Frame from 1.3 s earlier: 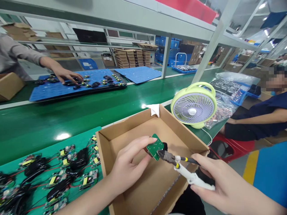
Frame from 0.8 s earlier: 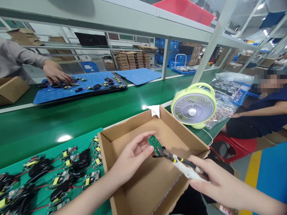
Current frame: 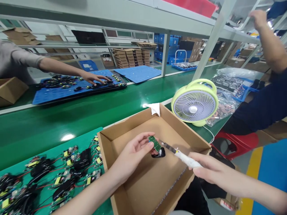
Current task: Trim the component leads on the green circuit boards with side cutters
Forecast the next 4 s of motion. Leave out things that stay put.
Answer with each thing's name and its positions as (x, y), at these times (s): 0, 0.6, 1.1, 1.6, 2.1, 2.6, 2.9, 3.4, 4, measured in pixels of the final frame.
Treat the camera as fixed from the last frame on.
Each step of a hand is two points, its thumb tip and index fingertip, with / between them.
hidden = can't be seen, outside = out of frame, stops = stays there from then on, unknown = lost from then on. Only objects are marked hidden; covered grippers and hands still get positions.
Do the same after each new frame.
side cutters with white-wrapped handle: (180, 155) (181, 161) (179, 160) (179, 159) (180, 155) (180, 155) (182, 155) (178, 160) (175, 162)
right hand: (188, 166)/(185, 166) (192, 181)/(190, 165) (193, 171)/(189, 158) (190, 171)/(191, 171) (190, 172)/(188, 170) (188, 172)/(187, 179) (188, 174)/(177, 168) (195, 163)/(182, 168) (187, 180)/(184, 173)

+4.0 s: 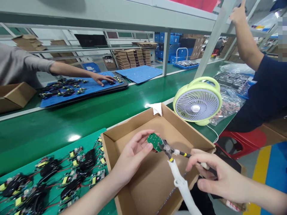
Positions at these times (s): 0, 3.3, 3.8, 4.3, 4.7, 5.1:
side cutters with white-wrapped handle: (178, 162) hidden hidden (181, 153) (174, 158) (174, 159)

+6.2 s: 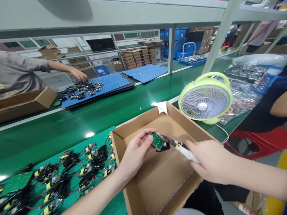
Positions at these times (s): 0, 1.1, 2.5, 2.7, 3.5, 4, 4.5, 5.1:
green circuit board with black plug housing: (157, 142) (158, 145) (158, 144) (157, 144) (158, 145) (160, 148) stops
side cutters with white-wrapped handle: (181, 148) (180, 152) (187, 152) (185, 154) (185, 151) stops
left hand: (155, 135)/(157, 132) (155, 141)/(159, 134) (152, 137)/(158, 132) (152, 137)/(158, 133) (152, 139)/(158, 134) (154, 140)/(162, 135) (154, 136)/(163, 135) (155, 137)/(165, 136)
right hand: (195, 159)/(191, 155) (199, 161)/(188, 144) (206, 162)/(201, 155) (205, 165)/(199, 157) (203, 161)/(198, 153) (203, 161)/(199, 155) (205, 160)/(198, 150) (205, 160)/(198, 151)

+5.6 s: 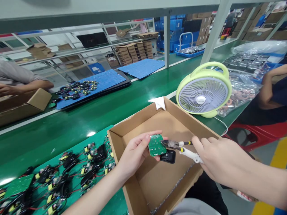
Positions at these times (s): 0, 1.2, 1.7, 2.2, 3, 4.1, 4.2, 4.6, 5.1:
right hand: (203, 154)/(200, 153) (201, 154)/(197, 151) (202, 151)/(199, 151) (202, 146)/(196, 142) (201, 147)/(197, 143) (194, 153)/(192, 143) (190, 156)/(190, 140) (195, 156)/(190, 135) (196, 158)/(196, 139)

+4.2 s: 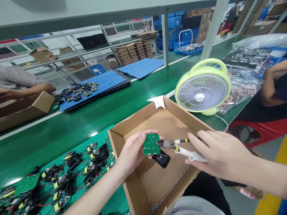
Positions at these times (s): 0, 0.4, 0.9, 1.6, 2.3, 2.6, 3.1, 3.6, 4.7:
green circuit board with black plug housing: (151, 145) (153, 145) (153, 146) (152, 146) (151, 144) (152, 142) (154, 143) (153, 147) (151, 153)
side cutters with white-wrapped handle: (179, 147) (182, 144) (183, 147) (183, 147) (186, 143) (186, 140) (186, 143) (186, 145) (190, 149)
left hand: (150, 132)/(159, 133) (151, 132)/(159, 133) (151, 133)/(161, 134) (149, 134)/(159, 133) (147, 132)/(158, 131) (144, 134)/(155, 128) (149, 140)/(158, 128) (149, 143)/(159, 130) (147, 155)/(157, 136)
right hand: (189, 154)/(188, 138) (193, 153)/(188, 132) (194, 156)/(193, 137) (193, 154)/(193, 138) (195, 149)/(190, 135) (192, 148)/(189, 136) (193, 153)/(189, 138) (194, 154)/(187, 140) (200, 159)/(191, 142)

